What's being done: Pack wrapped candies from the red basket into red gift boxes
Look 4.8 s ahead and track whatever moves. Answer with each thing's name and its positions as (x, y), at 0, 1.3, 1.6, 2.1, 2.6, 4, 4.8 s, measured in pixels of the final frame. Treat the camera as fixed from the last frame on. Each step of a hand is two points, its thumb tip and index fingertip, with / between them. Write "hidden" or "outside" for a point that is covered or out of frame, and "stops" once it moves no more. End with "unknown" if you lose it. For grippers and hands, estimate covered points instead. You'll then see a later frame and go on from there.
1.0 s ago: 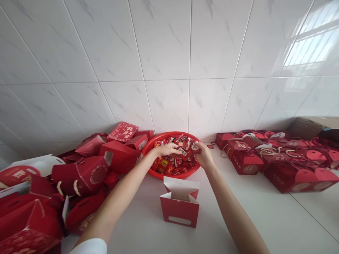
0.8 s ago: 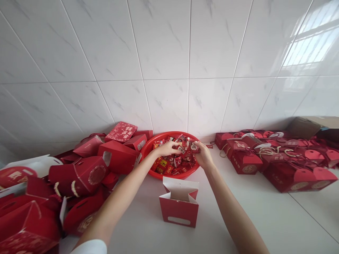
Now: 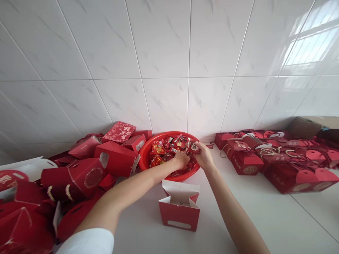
handful of wrapped candies: (195, 148) (194, 148) (193, 149) (187, 151) (185, 149) (183, 148) (181, 152)
left hand: (186, 168)/(188, 161) (176, 151)/(175, 146) (176, 150)/(175, 142) (178, 157)/(182, 145) (179, 155)/(179, 141) (176, 147)/(171, 139) (180, 157)/(176, 141)
right hand: (193, 142)/(196, 145) (192, 142)/(192, 143) (190, 143)/(189, 142) (185, 144)/(186, 146) (183, 147)/(184, 145) (188, 140)/(188, 141) (185, 144)/(183, 145)

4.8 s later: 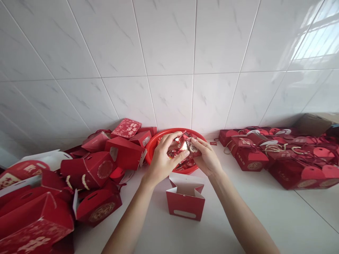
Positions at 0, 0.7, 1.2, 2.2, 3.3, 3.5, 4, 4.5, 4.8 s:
red gift box with window: (185, 200) (185, 189) (186, 190) (185, 189) (185, 168) (184, 170) (187, 169) (186, 164) (187, 162)
handful of wrapped candies: (186, 146) (195, 154) (192, 158) (186, 200) (185, 184) (183, 185) (188, 185) (186, 179) (188, 175)
left hand: (186, 150)/(183, 135) (183, 181)/(184, 166) (182, 182)/(184, 165) (182, 181)/(184, 167) (177, 148)/(174, 133) (178, 148)/(174, 141) (178, 150)/(176, 139) (175, 142)/(168, 153) (176, 139)/(176, 149)
right hand: (191, 137)/(189, 139) (194, 145)/(190, 152) (187, 154)/(183, 164) (180, 161)/(182, 165) (195, 145)/(188, 141) (200, 139)/(190, 144) (197, 142)/(193, 146) (198, 141)/(196, 148) (197, 136)/(200, 147)

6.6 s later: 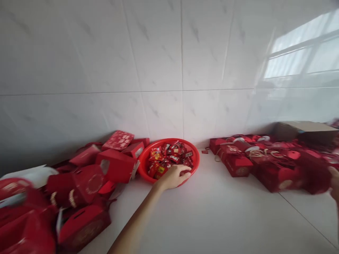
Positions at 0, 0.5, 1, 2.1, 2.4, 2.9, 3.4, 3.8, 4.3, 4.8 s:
red gift box with window: (117, 166) (117, 166) (112, 163) (174, 182) (190, 204) (174, 202) (173, 206) stops
left hand: (189, 174)/(193, 170) (185, 171)/(189, 168) (136, 163)/(133, 162) (159, 169)/(152, 180) (170, 196)/(167, 196) (163, 180)/(168, 172) (172, 184)/(179, 173) (173, 180)/(176, 164) (174, 182)/(172, 177) unknown

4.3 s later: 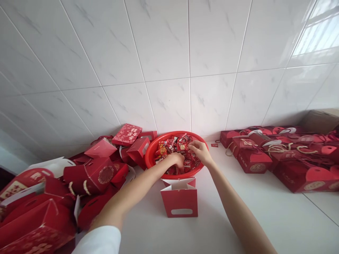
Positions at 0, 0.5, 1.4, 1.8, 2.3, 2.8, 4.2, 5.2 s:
handful of wrapped candies: (188, 147) (186, 150) (189, 148) (185, 150) (193, 144) (197, 145) (197, 141) (197, 141)
right hand: (188, 145)/(189, 148) (187, 146)/(188, 148) (189, 144)/(192, 147) (185, 144)/(188, 147) (191, 141)/(196, 143) (195, 137)/(196, 141) (197, 135)/(198, 139) (197, 135)/(197, 138)

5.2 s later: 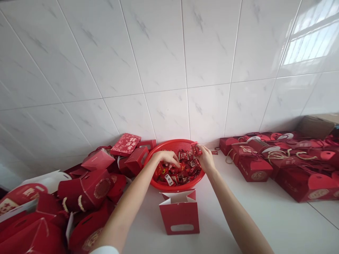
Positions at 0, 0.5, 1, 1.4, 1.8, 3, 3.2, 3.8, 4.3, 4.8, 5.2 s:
left hand: (178, 168)/(177, 167) (183, 169)/(182, 162) (183, 166)/(184, 160) (180, 155)/(181, 150) (176, 150)/(176, 150) (195, 172)/(195, 159) (193, 171)/(193, 162) (183, 160)/(187, 156) (183, 154)/(185, 150) (187, 151)/(187, 152) (183, 157)/(184, 155)
right hand: (196, 143)/(196, 146) (195, 144)/(195, 146) (195, 145)/(195, 147) (196, 144)/(196, 147) (202, 143)/(201, 145) (202, 144)/(202, 146) (201, 144)/(201, 146) (200, 144)/(200, 147) (195, 144)/(195, 146) (190, 146)/(191, 147) (193, 145)/(194, 147)

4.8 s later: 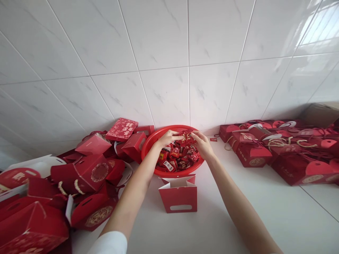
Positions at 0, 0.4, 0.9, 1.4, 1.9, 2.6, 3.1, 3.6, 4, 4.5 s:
handful of wrapped candies: (191, 137) (195, 138) (196, 138) (195, 137) (194, 136) (200, 136) (201, 136) (200, 136) (198, 136) (195, 138)
left hand: (186, 138)/(186, 139) (182, 143)/(183, 142) (180, 137)/(183, 134) (179, 154)/(177, 150) (181, 135)/(183, 134) (191, 153)/(190, 151) (180, 146)/(182, 144) (183, 145)/(182, 138) (182, 141)/(182, 139) (183, 143)/(184, 135)
right hand: (190, 133)/(191, 133) (193, 131)/(194, 133) (195, 132)/(195, 133) (195, 131)/(196, 133) (195, 131)/(195, 133) (202, 130)/(203, 132) (202, 130)/(203, 133) (200, 131)/(201, 133) (199, 131)/(199, 133) (196, 131)/(198, 133)

